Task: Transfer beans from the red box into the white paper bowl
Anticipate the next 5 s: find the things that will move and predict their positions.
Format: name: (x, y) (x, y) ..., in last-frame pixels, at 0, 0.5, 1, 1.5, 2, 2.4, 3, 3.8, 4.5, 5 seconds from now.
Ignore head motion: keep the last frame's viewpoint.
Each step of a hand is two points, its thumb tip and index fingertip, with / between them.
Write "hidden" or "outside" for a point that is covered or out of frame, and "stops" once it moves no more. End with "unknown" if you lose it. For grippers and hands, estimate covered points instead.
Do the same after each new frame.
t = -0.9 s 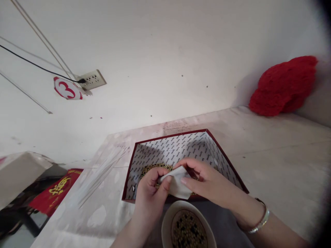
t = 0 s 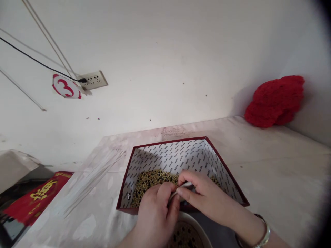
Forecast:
white paper tissue: (180, 188) (183, 194) (179, 194) (180, 192) stops
left hand: (175, 196)/(179, 194) (176, 193)/(170, 203) (168, 187)/(162, 200) (175, 191)/(175, 199) (176, 194)/(179, 192) (175, 190)/(177, 194) (176, 192)/(178, 194) (175, 196)/(178, 196) (175, 197)/(178, 199) (175, 196)/(177, 200)
right hand: (180, 190)/(180, 192) (181, 186)/(185, 193) (182, 181)/(191, 190) (183, 178)/(186, 187) (183, 187)/(181, 190) (186, 186)/(182, 191) stops

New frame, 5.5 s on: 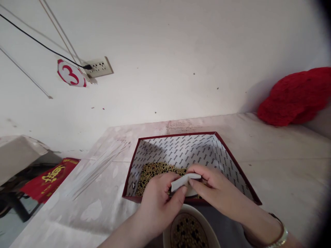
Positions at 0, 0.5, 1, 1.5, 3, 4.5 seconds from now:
white paper tissue: (186, 183) (186, 182) (199, 156) (201, 155) (200, 158) (196, 163)
left hand: (183, 188)/(185, 191) (183, 185)/(186, 191) (172, 175)/(172, 162) (167, 172)/(167, 164) (148, 172)/(157, 179) (142, 153)/(152, 157)
right hand: (193, 180)/(189, 184) (194, 181)/(191, 186) (208, 154)/(205, 149) (210, 152)/(207, 148) (208, 153)/(205, 148) (202, 157)/(203, 151)

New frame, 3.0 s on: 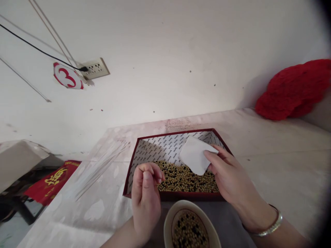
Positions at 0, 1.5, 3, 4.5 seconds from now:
white paper tissue: (197, 155) (193, 160) stops
left hand: (146, 171)/(155, 177) (141, 153)/(150, 156) (157, 171)/(155, 157) (159, 174)/(156, 158)
right hand: (204, 149)/(201, 145) (199, 153)/(200, 148) (198, 154)/(196, 148) (198, 154)/(195, 149)

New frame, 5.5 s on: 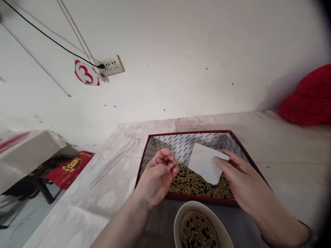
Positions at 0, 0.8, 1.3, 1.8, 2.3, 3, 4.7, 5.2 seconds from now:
left hand: (173, 168)/(169, 157) (174, 170)/(170, 156) (173, 170)/(170, 156) (171, 174)/(168, 156) (172, 172)/(169, 156) (174, 165)/(171, 156) (178, 157)/(178, 152) unknown
right hand: (214, 155)/(210, 149) (213, 156)/(209, 150) (213, 156)/(209, 150) (213, 155)/(209, 150) (213, 156)/(208, 149) (213, 156)/(208, 149) (214, 156)/(208, 151) (215, 157)/(211, 157)

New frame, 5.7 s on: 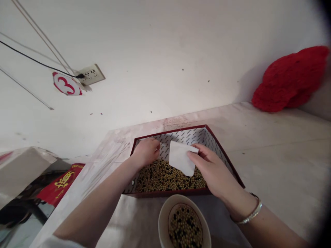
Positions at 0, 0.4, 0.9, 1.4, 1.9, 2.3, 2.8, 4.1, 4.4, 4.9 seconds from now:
white paper tissue: (182, 157) (183, 166) (178, 159) (178, 160) (177, 159) (182, 152) (182, 153) (179, 156) (181, 163) (180, 161)
left hand: (159, 151)/(159, 152) (175, 162)/(177, 165) (175, 160)/(175, 167) (173, 160)/(173, 166) (177, 189)/(179, 195) (156, 158)/(157, 160) unknown
right hand: (188, 152)/(185, 153) (184, 158)/(183, 165) (183, 159)/(183, 168) (183, 160)/(181, 169) (183, 158)/(181, 165) (189, 151)/(189, 158) (189, 150)/(188, 157) (186, 153)/(187, 162) (184, 156)/(183, 165) (184, 157)/(182, 165)

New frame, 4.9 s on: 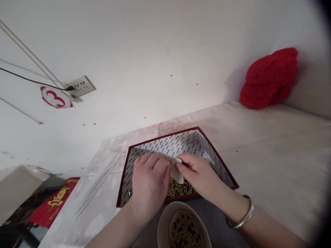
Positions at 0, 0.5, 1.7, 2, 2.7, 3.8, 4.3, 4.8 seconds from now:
left hand: (169, 164)/(167, 171) (167, 165)/(166, 169) (159, 182)/(156, 182) (158, 185)/(155, 181) (170, 173)/(171, 176) (167, 170)/(167, 175) stops
right hand: (178, 163)/(176, 171) (178, 164)/(176, 171) (178, 163)/(178, 170) (179, 163)/(179, 171) (176, 166)/(178, 176) (177, 167)/(183, 177) (177, 167)/(182, 177) (176, 167)/(180, 176)

